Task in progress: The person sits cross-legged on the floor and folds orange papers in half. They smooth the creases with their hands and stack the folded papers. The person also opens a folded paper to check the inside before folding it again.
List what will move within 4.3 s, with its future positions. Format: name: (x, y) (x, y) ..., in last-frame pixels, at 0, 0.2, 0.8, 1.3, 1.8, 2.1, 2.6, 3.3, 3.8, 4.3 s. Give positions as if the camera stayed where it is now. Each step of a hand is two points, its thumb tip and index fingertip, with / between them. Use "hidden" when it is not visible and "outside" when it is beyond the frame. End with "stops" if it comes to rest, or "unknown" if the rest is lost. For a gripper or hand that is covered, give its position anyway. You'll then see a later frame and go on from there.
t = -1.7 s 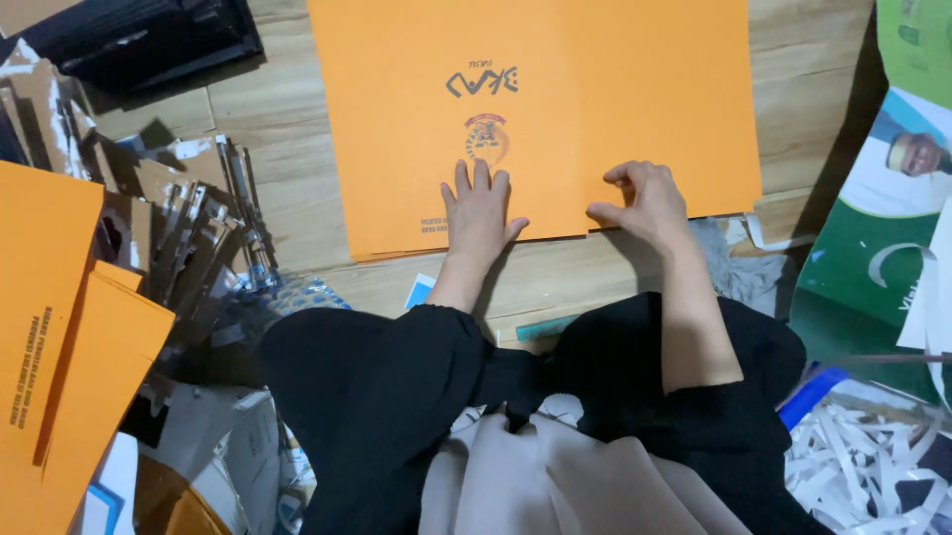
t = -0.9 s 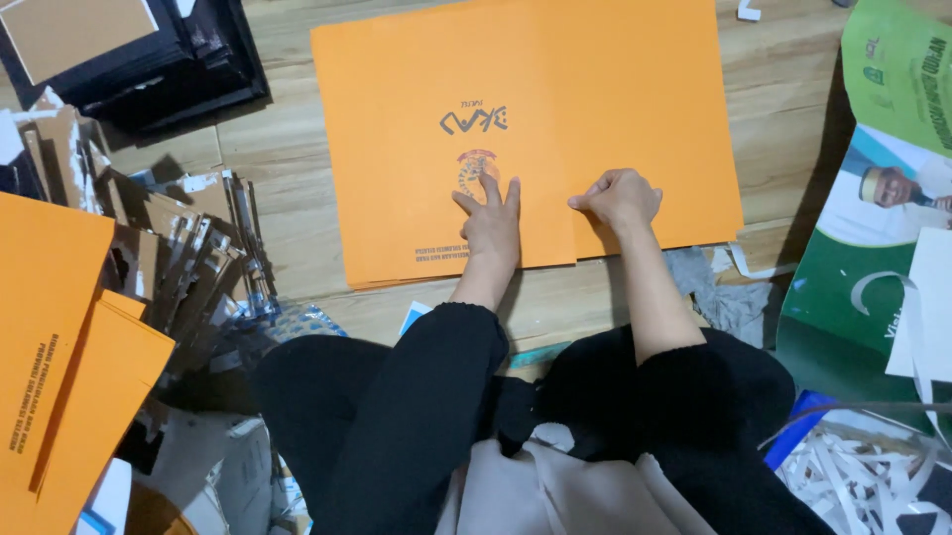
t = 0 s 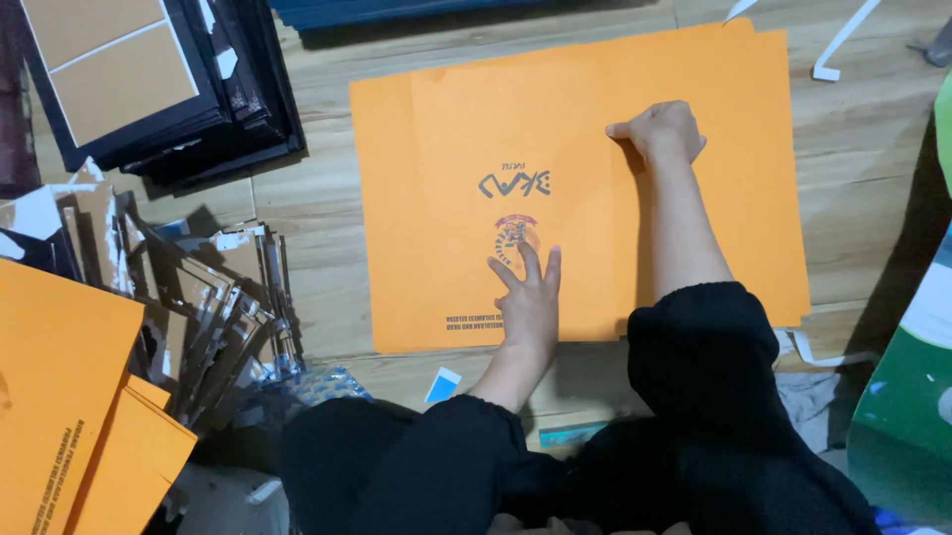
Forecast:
orange paper folder with printed logo: (524, 211) (523, 212) (524, 211) (522, 214) (521, 224) (519, 233) (513, 238) (526, 232) (545, 242) (550, 275)
left hand: (525, 298)/(553, 253) (523, 301)/(551, 248) (515, 305)/(551, 247) (516, 306)/(555, 249) (546, 319)/(541, 269) (528, 409)/(525, 366) (508, 380)/(509, 363) (468, 358)/(474, 346) (502, 371)/(491, 357) (541, 409)/(526, 393)
right hand: (609, 134)/(634, 133) (609, 114)/(638, 112) (611, 72)/(646, 64) (608, 155)/(651, 141) (620, 359)/(636, 347) (615, 351)/(612, 358) (608, 337)/(610, 339) (616, 331)/(627, 328) (667, 320)/(681, 314) (566, 376)/(580, 363)

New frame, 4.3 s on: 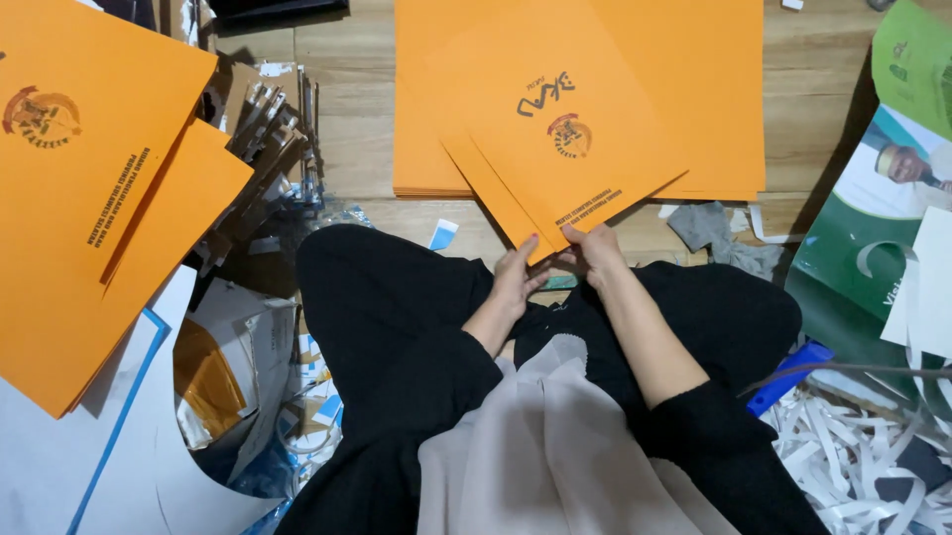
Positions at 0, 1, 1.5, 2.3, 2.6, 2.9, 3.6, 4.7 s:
orange paper folder with printed logo: (556, 122) (547, 69) stops
left hand: (537, 234)/(520, 249) (444, 182)/(436, 163) (425, 172)/(425, 157) (428, 174)/(427, 161) (431, 171)/(428, 160) stops
right hand: (559, 220)/(571, 218) (648, 175)/(662, 168) (688, 150)/(689, 135) (668, 145)/(671, 133) (666, 147)/(669, 135) (665, 145)/(670, 137) (667, 127)/(672, 125) (653, 127)/(672, 129)

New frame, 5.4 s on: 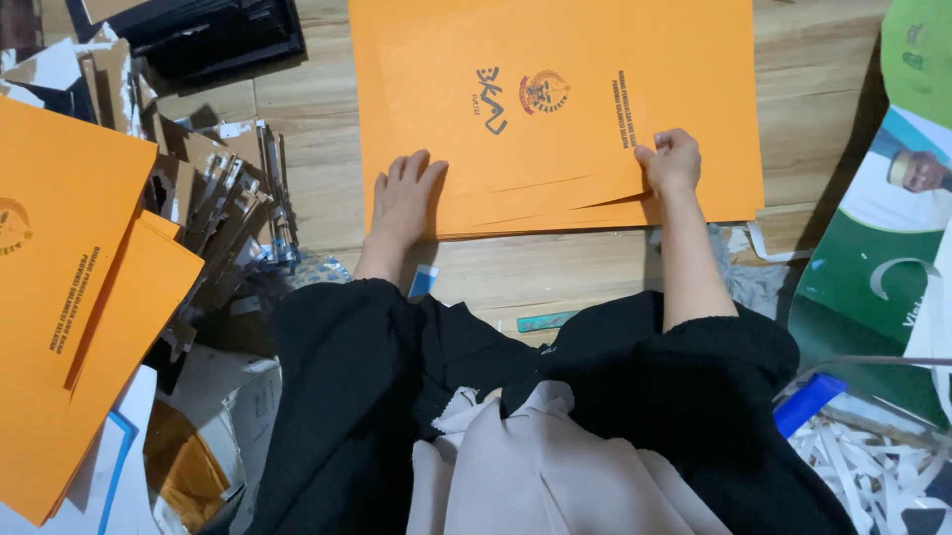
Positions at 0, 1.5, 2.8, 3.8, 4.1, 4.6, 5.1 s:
orange paper folder with printed logo: (522, 101) (531, 130) (523, 123) (517, 115) stops
left hand: (403, 211)/(443, 165) (470, 140)/(454, 113) (481, 137)/(458, 94) stops
right hand: (636, 152)/(657, 141) (617, 179)/(626, 149) (550, 66)/(566, 25) (491, 47)/(484, 12) (468, 42)/(458, 12) (430, 32)/(414, 4) (455, 46)/(446, 10)

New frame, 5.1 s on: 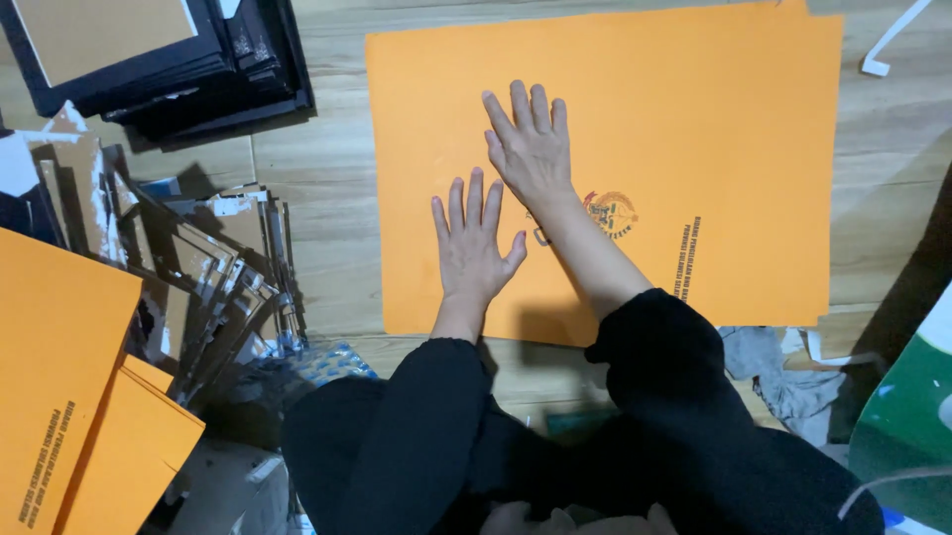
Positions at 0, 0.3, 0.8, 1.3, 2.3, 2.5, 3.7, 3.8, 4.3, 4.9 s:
right hand: (496, 127)/(491, 94) (554, 140)/(555, 105) (624, 147)/(633, 116) (678, 150)/(690, 123) (705, 147)/(756, 120) (688, 154)/(705, 126) (487, 120)/(464, 91) (482, 120)/(455, 91) (509, 121)/(498, 97) (681, 153)/(694, 126)

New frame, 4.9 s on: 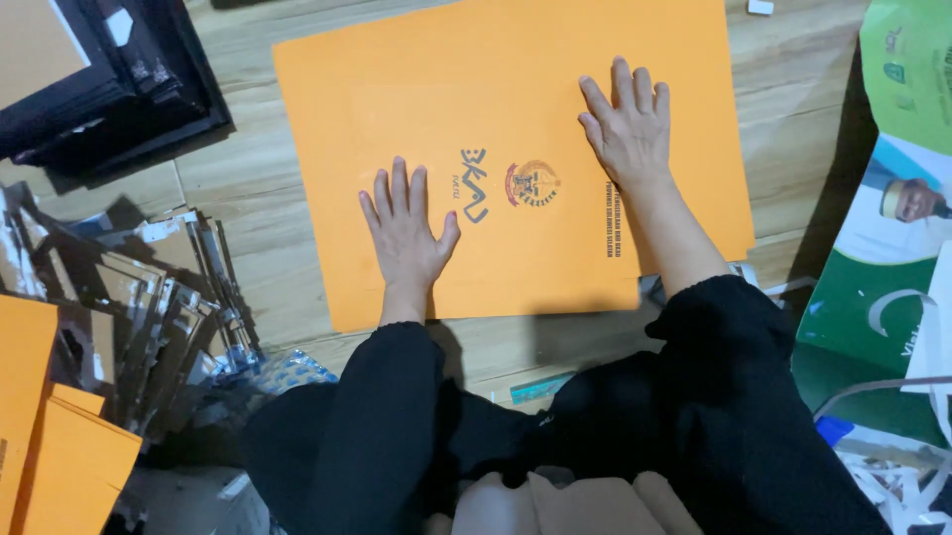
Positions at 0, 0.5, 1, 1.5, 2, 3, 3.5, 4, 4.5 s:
orange paper folder with printed logo: (503, 193) (506, 191) (502, 176) (502, 201) (503, 191) (490, 222) (506, 236) (451, 223) (466, 203)
left hand: (451, 213)/(422, 169) (453, 215)/(425, 170) (460, 288)/(443, 258) (491, 398)/(482, 381) (491, 416)/(484, 394) (394, 303)/(385, 296) (435, 339)/(429, 323) (518, 348)/(513, 339) (382, 330)/(393, 327)
right hand: (587, 111)/(590, 82) (610, 116)/(650, 81) (648, 236)/(654, 240) (632, 293)/(639, 283) (627, 291)/(635, 286) (656, 266)/(651, 254) (632, 250)/(703, 245) (544, 314)/(574, 296) (584, 288)/(590, 282)

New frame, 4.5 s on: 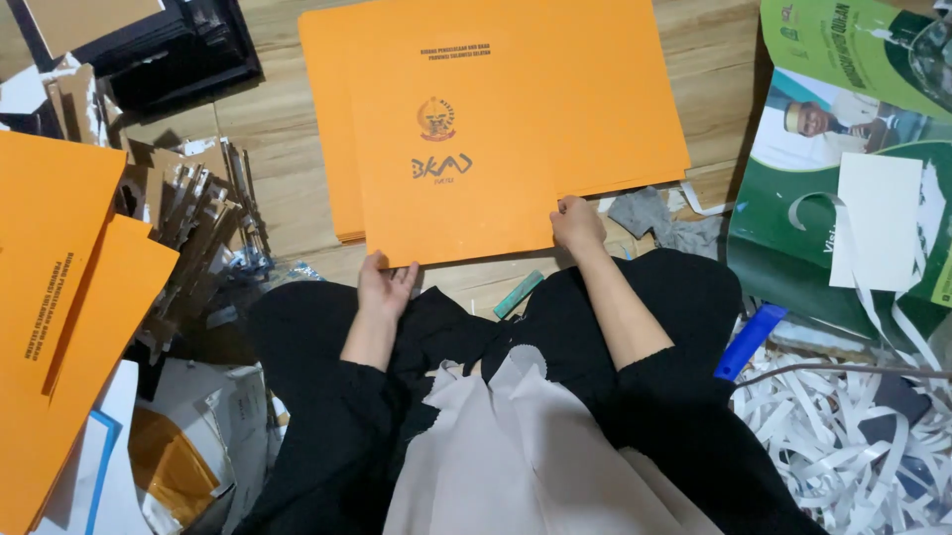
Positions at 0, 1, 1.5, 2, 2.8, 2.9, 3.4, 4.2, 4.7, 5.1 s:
orange paper folder with printed logo: (448, 137) (451, 135) (456, 139) (456, 139) (457, 137) (456, 137) (457, 137) (456, 135) (383, 77) (44, 126)
left hand: (376, 246)/(386, 253) (387, 239)/(379, 245) (400, 244)/(390, 244) (392, 237)/(388, 241) (400, 242)/(393, 245) (399, 242)/(392, 244) (392, 238)/(388, 242) (401, 227)/(398, 231) (347, 222)/(340, 216) (86, 253)/(51, 253)
right hand: (550, 214)/(556, 212) (551, 218)/(563, 226) (530, 227)/(548, 219) (532, 224)/(552, 211) (536, 222)/(556, 207) (534, 222)/(555, 207) (535, 226)/(560, 215) (536, 219)/(563, 208) (593, 171)/(591, 191) (557, 194)/(564, 210)

